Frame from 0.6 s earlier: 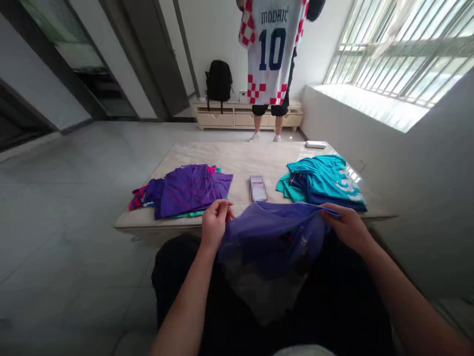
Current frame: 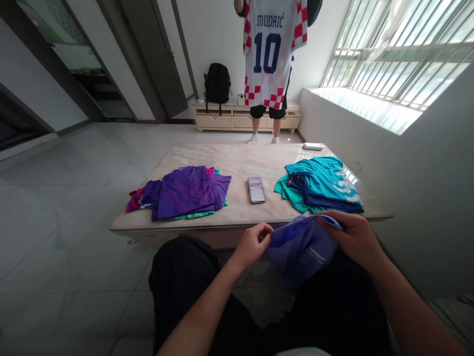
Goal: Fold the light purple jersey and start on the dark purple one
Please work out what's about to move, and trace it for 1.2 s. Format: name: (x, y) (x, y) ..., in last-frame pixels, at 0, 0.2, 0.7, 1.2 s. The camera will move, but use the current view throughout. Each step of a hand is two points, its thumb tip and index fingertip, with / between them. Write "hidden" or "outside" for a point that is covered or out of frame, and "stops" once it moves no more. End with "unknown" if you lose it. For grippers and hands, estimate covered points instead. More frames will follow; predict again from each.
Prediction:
light purple jersey: (302, 247) (304, 249) (279, 243) (279, 247)
left hand: (274, 233)/(275, 235) (288, 260)/(283, 230) (245, 218)/(247, 221) (272, 232)/(272, 238)
right hand: (318, 221)/(313, 219) (316, 223)/(312, 220) (324, 218)/(324, 220) (296, 232)/(298, 249)

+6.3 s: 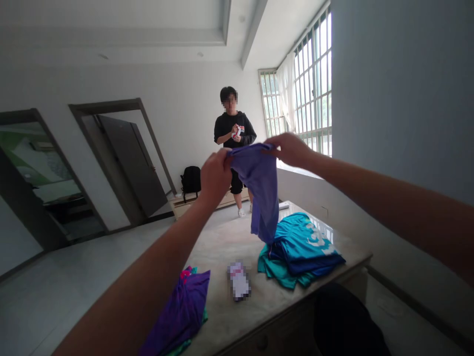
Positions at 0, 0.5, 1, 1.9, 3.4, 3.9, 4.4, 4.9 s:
light purple jersey: (259, 183) (282, 319) outside (267, 255) (284, 340) (253, 230) (281, 241) (281, 241)
left hand: (230, 158)/(231, 155) outside (231, 272)/(236, 263) (287, 294)/(290, 288) unknown
right hand: (264, 151)/(271, 151) outside (276, 283)/(281, 291) (317, 286)/(305, 280) (291, 334)/(293, 316) (271, 207)/(270, 208) (318, 242)/(317, 246) (300, 258)/(300, 257)

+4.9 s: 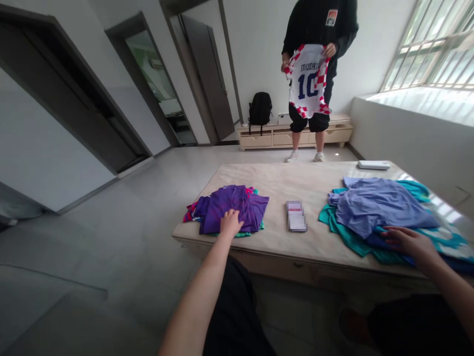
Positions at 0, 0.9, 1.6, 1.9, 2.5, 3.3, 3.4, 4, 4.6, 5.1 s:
dark purple jersey with pink trim: (231, 208) hidden (330, 258) (313, 251) (308, 224) (314, 234) (314, 235) (321, 231) (324, 230) (336, 232)

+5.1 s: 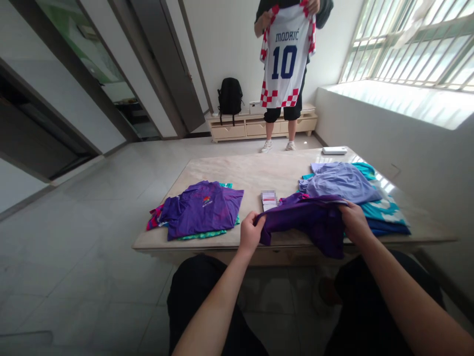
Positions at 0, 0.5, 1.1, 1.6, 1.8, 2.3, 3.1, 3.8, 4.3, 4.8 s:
dark purple jersey with pink trim: (305, 220) (314, 197) (282, 154) (250, 153) (254, 159) (254, 200) (251, 197) (247, 206) (250, 205) (251, 202)
left hand: (265, 216)/(265, 221) (222, 184)/(222, 180) (155, 105)/(155, 106) (38, 11)/(43, 27) (67, 41)/(63, 52) (139, 96)/(147, 104) (143, 127)/(153, 137) (140, 126)/(132, 145) (143, 127)/(129, 145) (142, 132)/(122, 147)
right hand: (332, 204)/(331, 201) (386, 144)/(370, 147) outside outside outside (401, 60)/(391, 32) (434, 32)/(409, 41) (386, 176)/(364, 159) (416, 110)/(387, 122) (469, 43)/(400, 85)

